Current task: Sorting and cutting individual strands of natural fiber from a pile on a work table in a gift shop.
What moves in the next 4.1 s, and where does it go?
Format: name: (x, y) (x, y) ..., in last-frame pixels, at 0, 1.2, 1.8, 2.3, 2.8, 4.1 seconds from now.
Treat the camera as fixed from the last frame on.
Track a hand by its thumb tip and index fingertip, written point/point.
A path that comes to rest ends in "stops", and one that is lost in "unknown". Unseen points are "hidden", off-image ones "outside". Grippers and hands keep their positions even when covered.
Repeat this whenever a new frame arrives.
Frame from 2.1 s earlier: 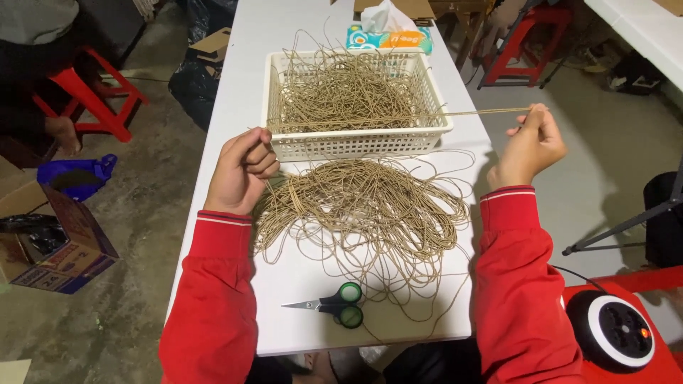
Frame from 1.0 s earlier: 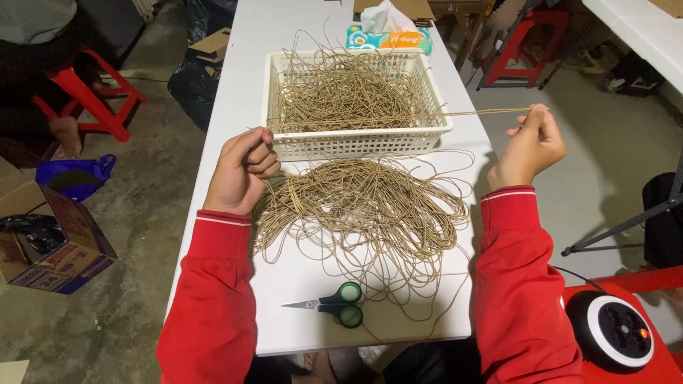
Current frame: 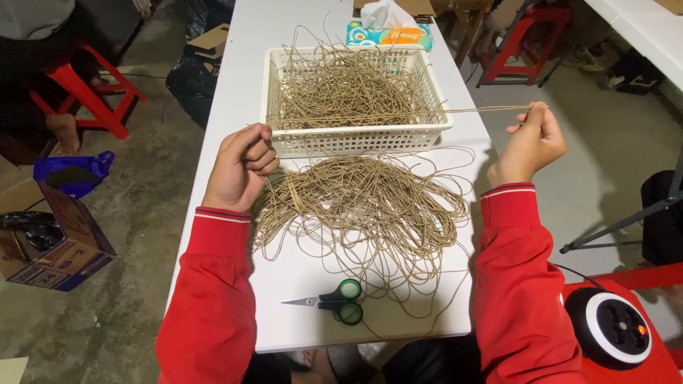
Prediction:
long tan twine strand: (397, 114) (389, 128) (390, 128) (393, 125) stops
right hand: (540, 107)/(523, 108) (532, 115)/(520, 121) (535, 114)/(525, 122) stops

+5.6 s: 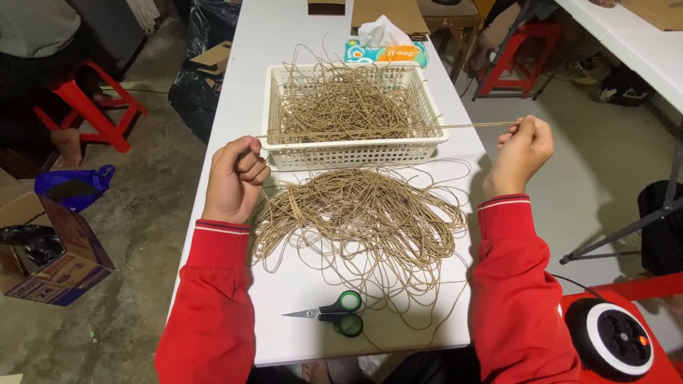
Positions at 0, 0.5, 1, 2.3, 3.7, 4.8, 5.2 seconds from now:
long tan twine strand: (388, 130) (392, 129) (368, 130) (358, 162) (368, 164) (304, 159) (335, 171)
left hand: (249, 138)/(256, 152) (257, 137)/(259, 153) (232, 145)/(230, 157) (356, 171)/(368, 167) (357, 173)/(370, 175) (297, 153)/(309, 162) (335, 171)/(338, 178)
right hand: (528, 121)/(518, 123) (528, 124)/(518, 122) (519, 105)/(510, 108) (358, 160)/(350, 153) (372, 148)/(364, 143) (477, 111)/(508, 93) (339, 180)/(328, 161)

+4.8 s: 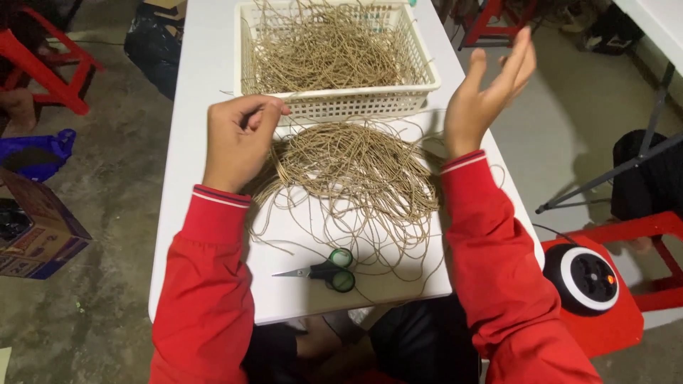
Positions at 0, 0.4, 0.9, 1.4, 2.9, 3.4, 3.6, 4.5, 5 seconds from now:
long tan twine strand: (286, 111) (322, 124) (350, 102) (373, 85) (318, 125) (318, 117) (331, 108) (324, 116) (325, 131)
left hand: (278, 103)/(292, 115) (321, 123)/(325, 132) (315, 119)/(322, 126) (290, 111)/(301, 121) (314, 126)/(319, 132) (306, 107)/(315, 110) (312, 113)/(324, 112) (326, 116)/(325, 105) (328, 123)/(334, 110)
right hand: (476, 54)/(510, 32) (326, 134)/(314, 112) (383, 92)/(378, 94) (457, 58)/(443, 71) (323, 130)/(318, 127) (327, 125)/(324, 125) (344, 112)/(339, 110) (324, 126)/(313, 129) (320, 128)/(313, 140)

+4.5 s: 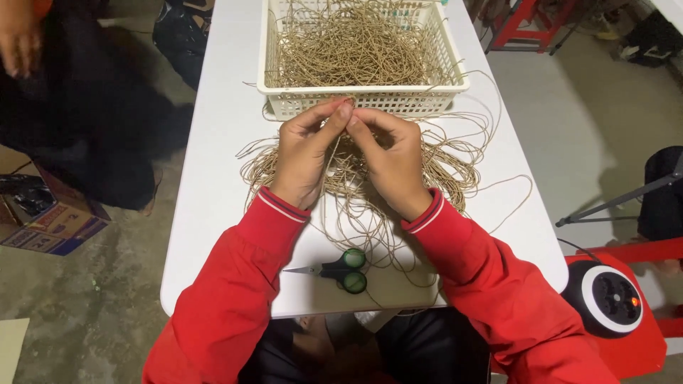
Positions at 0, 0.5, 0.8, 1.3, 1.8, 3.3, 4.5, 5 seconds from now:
long tan twine strand: (348, 109) (350, 124) (354, 136) (347, 130) (343, 130) (346, 129) (276, 99) (283, 99)
left hand: (351, 109)/(350, 97) (354, 116)/(359, 103) (351, 124)/(371, 117) (340, 119)/(349, 114) (332, 111)/(347, 112) (342, 121)/(349, 138) (262, 78)/(274, 67) (271, 79)/(287, 73)
right hand: (348, 119)/(336, 121) (344, 121)/(337, 133) (351, 130)/(341, 140) (348, 134)/(328, 128) (346, 132)/(328, 133) (347, 131)/(341, 151) (346, 283)/(342, 289) (363, 266)/(357, 264)

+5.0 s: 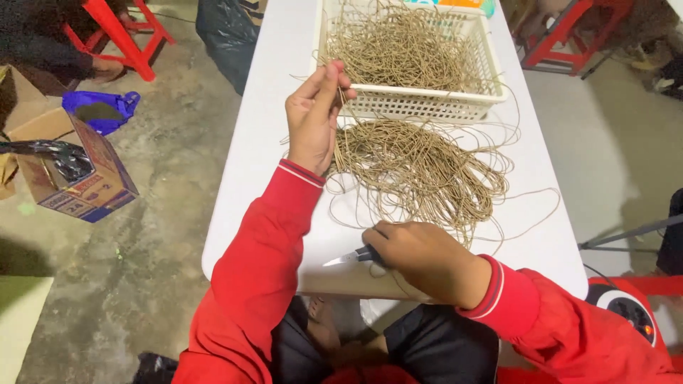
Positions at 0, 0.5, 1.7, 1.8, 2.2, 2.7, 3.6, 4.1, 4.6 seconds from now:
green and black scissors: (365, 254) (382, 250) (405, 133) (406, 129) (424, 164) (353, 258) (334, 256) stops
long tan twine strand: (339, 91) (347, 98) (385, 105) (391, 108) (371, 102) (336, 87) (262, 72) (252, 74) (251, 81)
short tan twine strand: hidden hidden hidden hidden hidden hidden (529, 59) (557, 79) (486, 147)
left hand: (333, 72)/(346, 68) (340, 73)/(355, 77) (388, 108)/(397, 102) (392, 112)/(403, 113) (369, 96)/(379, 92) (321, 63)/(333, 58) (236, 55)/(235, 40) (221, 60)/(221, 43) (216, 59)/(218, 42)
right hand: (390, 255)/(385, 252) (411, 256)/(381, 245) (406, 157)/(395, 166) (405, 151)/(395, 158) (419, 194)/(404, 162) (376, 280)/(383, 267) (561, 68)/(564, 88) (603, 85)/(595, 116) (488, 143)/(498, 144)

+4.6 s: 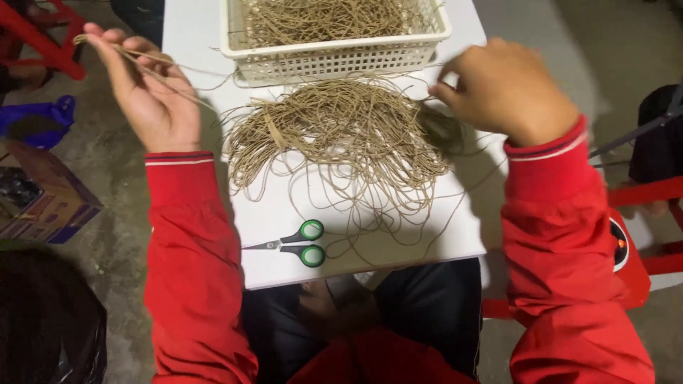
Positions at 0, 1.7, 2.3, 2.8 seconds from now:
long tan twine strand: (149, 66) (253, 86) (262, 82) (261, 67)
left hand: (94, 48)/(90, 25) (244, 64)/(259, 70) (251, 54)/(270, 58) (261, 45)/(273, 37)

